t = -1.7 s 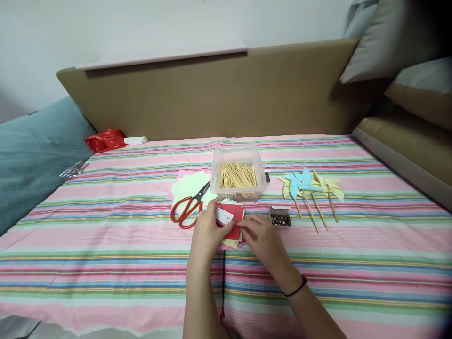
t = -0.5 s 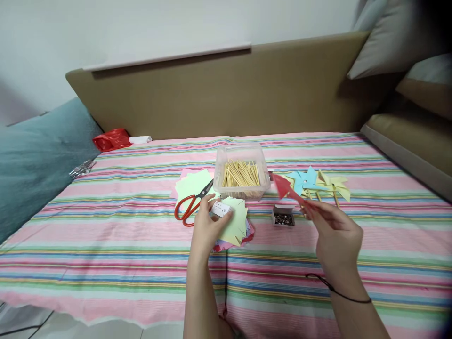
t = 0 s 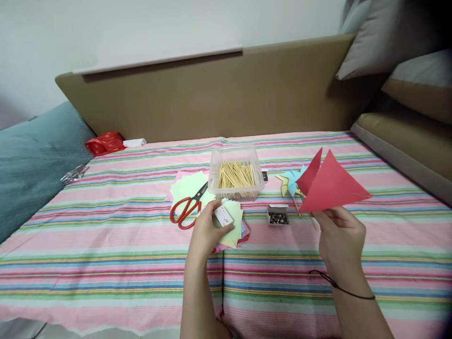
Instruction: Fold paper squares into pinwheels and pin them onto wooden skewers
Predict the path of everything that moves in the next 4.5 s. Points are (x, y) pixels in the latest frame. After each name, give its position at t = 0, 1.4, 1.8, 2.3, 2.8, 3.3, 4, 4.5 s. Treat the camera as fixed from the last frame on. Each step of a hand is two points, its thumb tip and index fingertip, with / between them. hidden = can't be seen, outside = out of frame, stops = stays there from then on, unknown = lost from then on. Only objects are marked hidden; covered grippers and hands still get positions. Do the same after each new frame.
red paper square (pinwheel): (328, 186) (257, 208) (263, 213) (267, 208) (258, 211) (261, 213) (265, 213) (261, 210)
left hand: (232, 224)/(223, 202) (255, 205)/(254, 204) (258, 206)/(259, 207) (256, 204)/(251, 198) (257, 206)/(250, 198) (259, 207)/(257, 201) (265, 210)/(259, 203) (260, 206)/(252, 199)
right hand: (310, 206)/(316, 201) (275, 216)/(270, 216) (279, 209)/(275, 214) (282, 207)/(284, 215) (281, 213)/(276, 210) (271, 215)/(273, 218) (274, 213)/(274, 211) (268, 210)/(281, 194)

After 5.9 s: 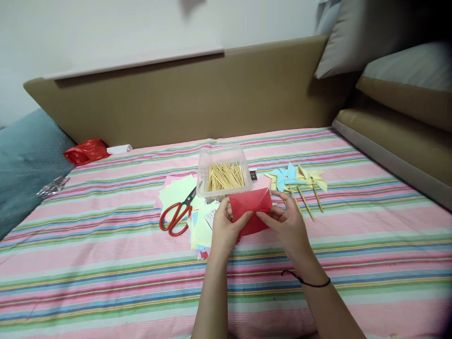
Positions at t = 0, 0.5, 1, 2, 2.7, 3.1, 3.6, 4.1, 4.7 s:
red paper square (pinwheel): (251, 209) (251, 209) (249, 208) (252, 226) (257, 226) (251, 213) (255, 224) (258, 245) (259, 235)
left hand: (253, 210)/(243, 199) (251, 208)/(242, 200) (251, 209)/(240, 200) (237, 202)/(232, 196) (247, 208)/(240, 198) (255, 211)/(242, 202) (256, 223)/(243, 204) (258, 244)/(254, 213) (258, 229)/(247, 207)
right hand: (259, 211)/(271, 192) (258, 211)/(270, 192) (257, 212)/(269, 192) (258, 222)/(263, 201) (263, 222)/(264, 201) (258, 212)/(266, 196) (258, 224)/(262, 197) (263, 242)/(255, 217) (262, 237)/(258, 218)

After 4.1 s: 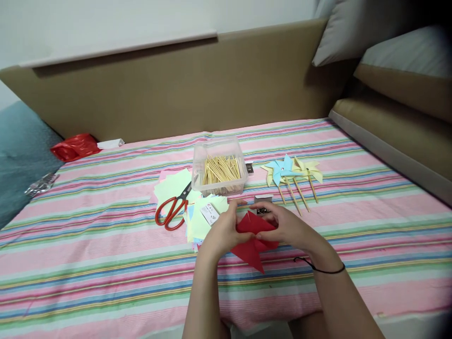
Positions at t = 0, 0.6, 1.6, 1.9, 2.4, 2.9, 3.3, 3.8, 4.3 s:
red paper square (pinwheel): (254, 236) (254, 227) (250, 198) (252, 198) (253, 207) (252, 208) (252, 207) (250, 203) (231, 192)
left hand: (253, 236)/(249, 206) (253, 221)/(242, 200) (247, 201)/(229, 201) (247, 200)/(225, 199) (251, 208)/(230, 195) (250, 207)/(230, 194) (250, 207)/(229, 193) (248, 204)/(227, 194) (227, 196)/(212, 188)
right hand: (258, 234)/(250, 209) (257, 229)/(253, 210) (256, 199)/(263, 190) (259, 198)/(272, 184) (262, 206)/(269, 182) (258, 210)/(264, 184) (257, 208)/(264, 184) (262, 200)/(268, 183) (250, 211)/(244, 207)

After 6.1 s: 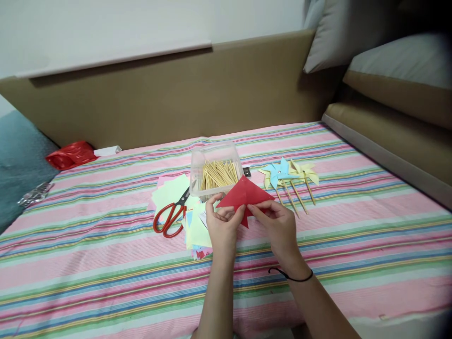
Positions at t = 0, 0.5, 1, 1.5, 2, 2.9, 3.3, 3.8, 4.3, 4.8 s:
red paper square (pinwheel): (245, 200) (237, 200) (251, 211) (252, 212) (253, 209) (249, 212) stops
left hand: (246, 205)/(223, 196) (237, 203)/(215, 200) (252, 214)/(231, 202) (254, 214)/(233, 201) (254, 210)/(232, 195) (249, 213)/(229, 200) (251, 214)/(230, 201) stops
right hand: (249, 206)/(253, 208) (260, 202)/(260, 198) (256, 214)/(259, 189) (257, 215)/(261, 191) (256, 210)/(264, 189) (260, 212)/(262, 215) (255, 212)/(261, 213) stops

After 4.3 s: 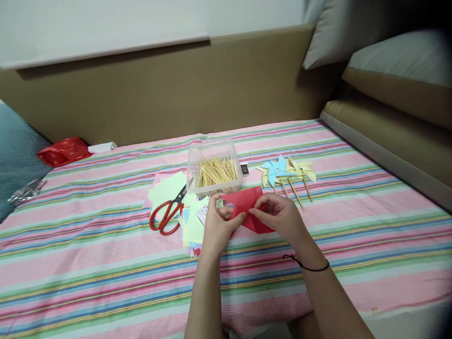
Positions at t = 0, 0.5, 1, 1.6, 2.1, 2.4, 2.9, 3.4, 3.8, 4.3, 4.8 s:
red paper square (pinwheel): (247, 209) (247, 209) (248, 209) (249, 208) (247, 203) (248, 204) (248, 205) (248, 226) (253, 224) stops
left hand: (250, 211)/(229, 198) (250, 211)/(229, 198) (251, 210)/(230, 197) (249, 208)/(230, 195) (247, 207)/(226, 196) (250, 209)/(229, 194) (250, 208)/(229, 196) (236, 198)/(229, 194) (249, 210)/(237, 197) (253, 214)/(243, 202) (254, 214)/(242, 204)
right hand: (250, 209)/(257, 211) (250, 210)/(258, 212) (251, 209)/(267, 195) (251, 207)/(265, 186) (250, 207)/(263, 181) (251, 209)/(262, 182) (252, 208)/(264, 180) (252, 228)/(252, 204) (253, 222)/(256, 203) stops

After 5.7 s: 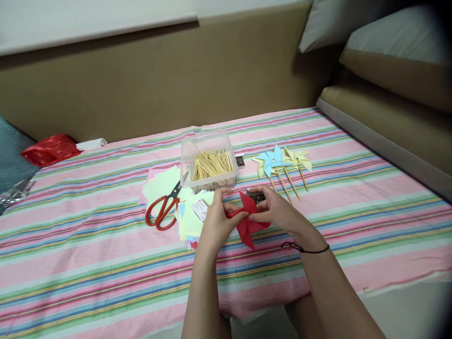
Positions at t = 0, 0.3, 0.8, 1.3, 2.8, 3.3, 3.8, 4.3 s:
red paper square (pinwheel): (249, 218) (249, 219) (248, 220) (243, 202) (237, 195) (241, 195) (247, 207) (239, 203)
left hand: (247, 212)/(234, 195) (250, 214)/(235, 194) (250, 217)/(236, 198) (242, 202)/(222, 194) (235, 195)/(218, 194) (241, 197)/(218, 193) (247, 207)/(226, 190) (237, 202)/(215, 191)
right hand: (248, 217)/(249, 194) (248, 218)/(249, 195) (249, 218)/(249, 195) (259, 186)/(263, 172) (243, 197)/(252, 177) (244, 194)/(258, 177) (249, 207)/(254, 186) (264, 183)/(265, 176)

